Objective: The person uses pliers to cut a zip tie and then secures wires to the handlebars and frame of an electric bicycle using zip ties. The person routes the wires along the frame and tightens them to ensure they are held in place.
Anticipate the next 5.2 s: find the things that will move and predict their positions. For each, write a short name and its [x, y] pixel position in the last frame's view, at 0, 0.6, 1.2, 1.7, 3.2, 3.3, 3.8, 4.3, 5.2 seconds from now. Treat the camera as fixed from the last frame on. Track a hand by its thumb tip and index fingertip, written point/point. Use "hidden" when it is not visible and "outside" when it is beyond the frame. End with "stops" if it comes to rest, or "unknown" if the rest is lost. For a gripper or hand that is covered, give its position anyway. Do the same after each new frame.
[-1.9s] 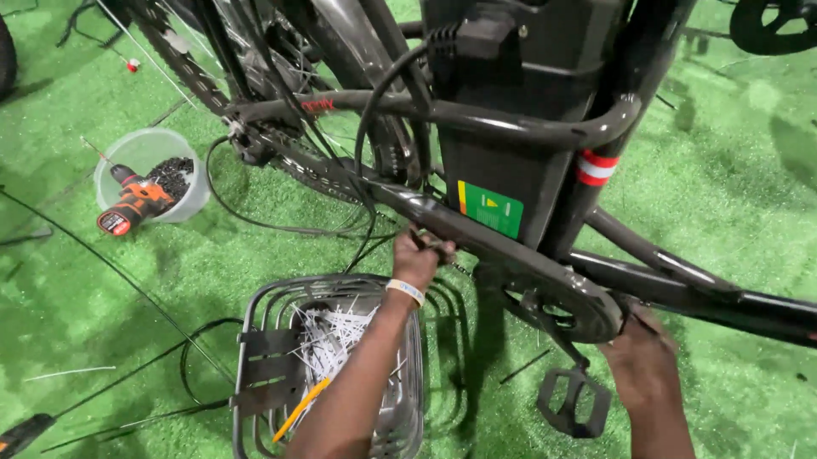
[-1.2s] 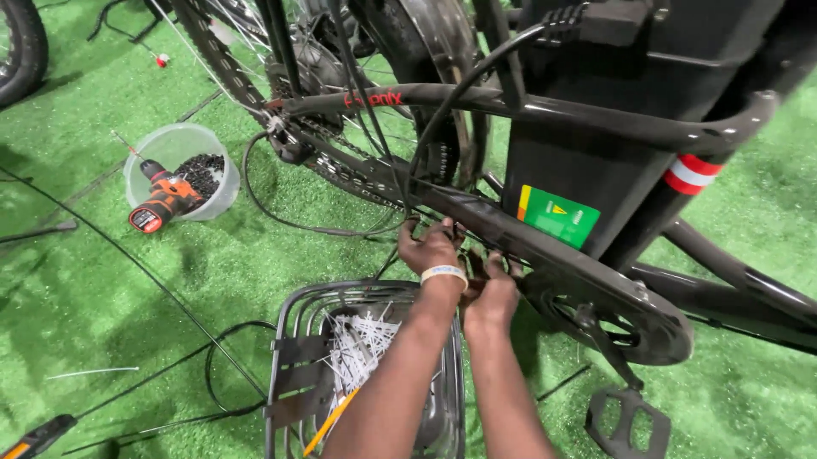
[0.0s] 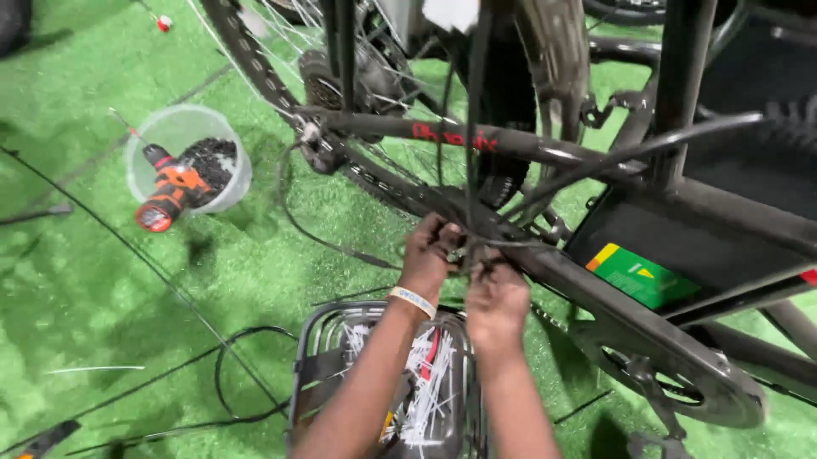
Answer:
long black cable: [467, 252] [493, 264] [548, 300] [516, 272] [471, 248] [478, 259] [468, 254] [472, 269] [464, 262]
left hand: [454, 225]/[457, 216] [504, 245]/[501, 237] [531, 260]/[534, 256] [496, 249]/[506, 244] [447, 232]/[426, 218] [437, 226]/[441, 226] [417, 219]/[417, 214] [418, 234]/[426, 220] [411, 220]/[391, 206]
right hand: [494, 261]/[498, 254] [636, 392]/[615, 377] [773, 394]/[794, 392] [754, 388]/[744, 377] [561, 322]/[570, 313] [509, 277]/[500, 276] [494, 262]/[495, 261] [500, 290]/[517, 284] [493, 276]/[508, 280]

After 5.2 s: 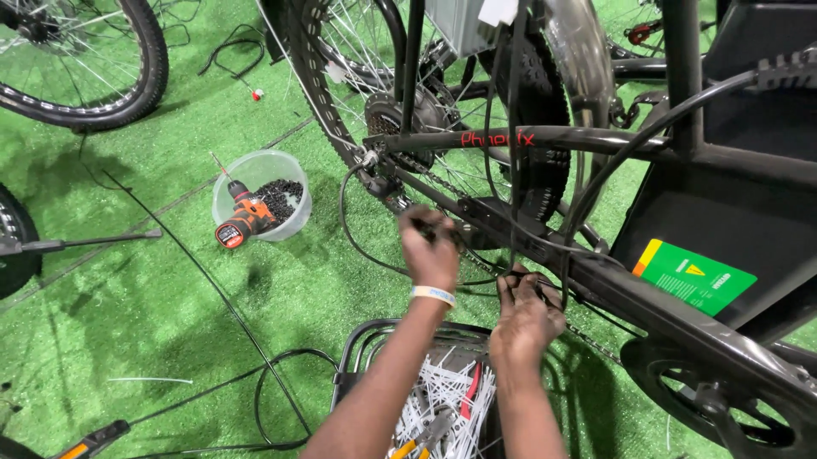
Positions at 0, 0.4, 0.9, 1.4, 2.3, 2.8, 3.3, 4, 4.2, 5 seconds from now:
long black cable: [498, 268] [484, 240] [474, 234] [462, 235] [475, 235] [487, 242] [462, 217] [443, 213] [444, 217] [458, 220]
left hand: [447, 224]/[429, 211] [408, 174]/[405, 176] [408, 174]/[406, 175] [420, 183]/[411, 186] [421, 185]/[412, 188] [413, 179]/[407, 182] [418, 182]/[416, 187] [304, 146]/[312, 130] [307, 135]/[308, 117] [341, 148]/[338, 144]
right hand: [527, 286]/[543, 290] [535, 278]/[549, 273] [530, 270]/[525, 267] [507, 259]/[506, 256] [518, 266]/[508, 247] [543, 278]/[536, 277] [490, 240]/[470, 227] [503, 254]/[499, 243] [512, 257]/[510, 249] [397, 250]/[397, 243]

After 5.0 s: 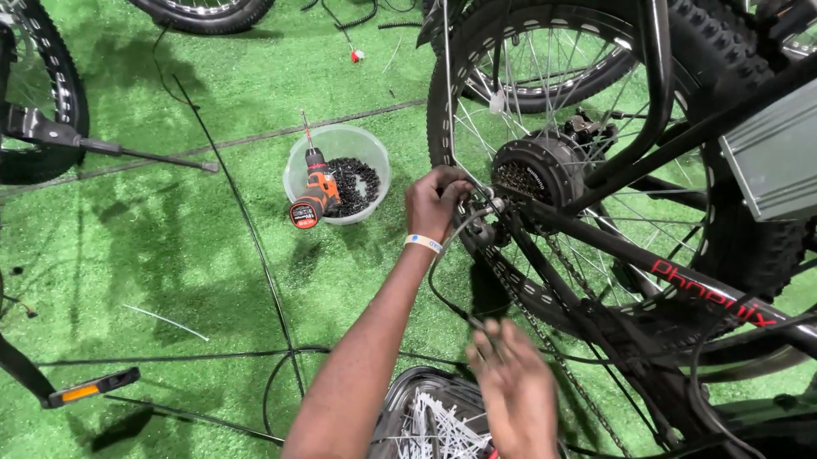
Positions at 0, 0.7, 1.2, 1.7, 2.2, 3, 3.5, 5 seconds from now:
long black cable: [568, 312] [557, 301] [583, 335] [565, 303] [578, 320] [567, 304] [572, 308] [524, 235]
left hand: [466, 181]/[465, 177] [463, 190]/[459, 185] [453, 174]/[453, 164] [434, 180]/[447, 167] [479, 176]/[448, 161] [476, 188]/[461, 168] [456, 173]/[463, 151] [453, 181]/[456, 182]
right hand: [509, 335]/[507, 322] [579, 346]/[582, 332] [609, 382]/[621, 389] [593, 360]/[586, 340] [609, 368]/[606, 355] [590, 361]/[595, 342] [582, 343]/[589, 333] [509, 245]/[507, 228]

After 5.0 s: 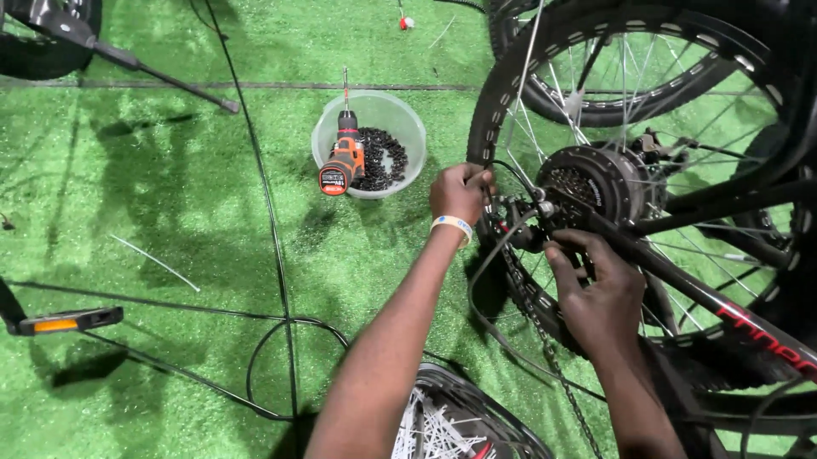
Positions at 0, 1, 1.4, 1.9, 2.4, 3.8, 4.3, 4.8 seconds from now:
long black cable: [562, 249] [554, 243] [556, 256] [572, 340] [622, 399] [606, 354] [625, 395] [623, 396]
left hand: [492, 177]/[494, 179] [498, 178]/[502, 184] [499, 182]/[499, 182] [500, 185]/[498, 179] [508, 191]/[503, 182] stops
right hand: [554, 257]/[557, 239] [546, 252]/[552, 239] [545, 274]/[553, 265] [590, 390]/[591, 380] [632, 441]/[645, 441] [649, 431]/[639, 393] [641, 445]/[651, 421] [641, 438]/[646, 436]

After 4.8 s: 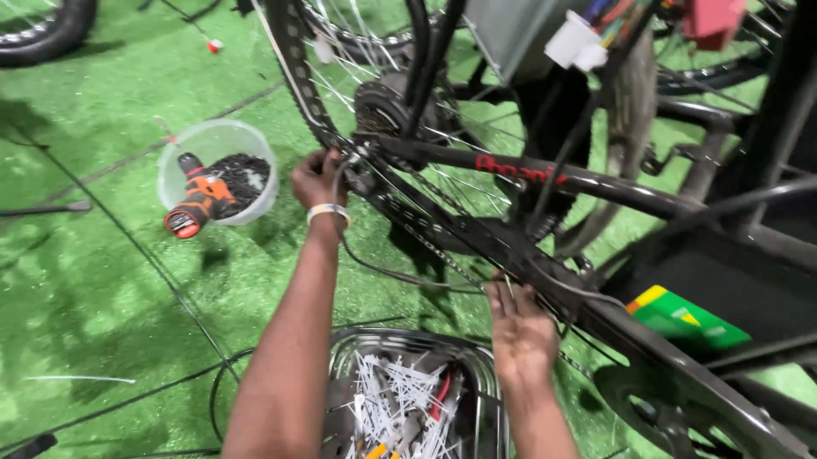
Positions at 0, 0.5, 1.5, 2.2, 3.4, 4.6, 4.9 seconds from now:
long black cable: [504, 270] [533, 293] [609, 373] [668, 400] outside outside outside
left hand: [338, 154]/[331, 153] [335, 262]/[333, 264] [557, 321]/[555, 327] [519, 318]/[526, 322] [549, 333]/[556, 324] outside outside
right hand: [522, 297]/[527, 292] [531, 314]/[543, 312] outside outside outside outside outside

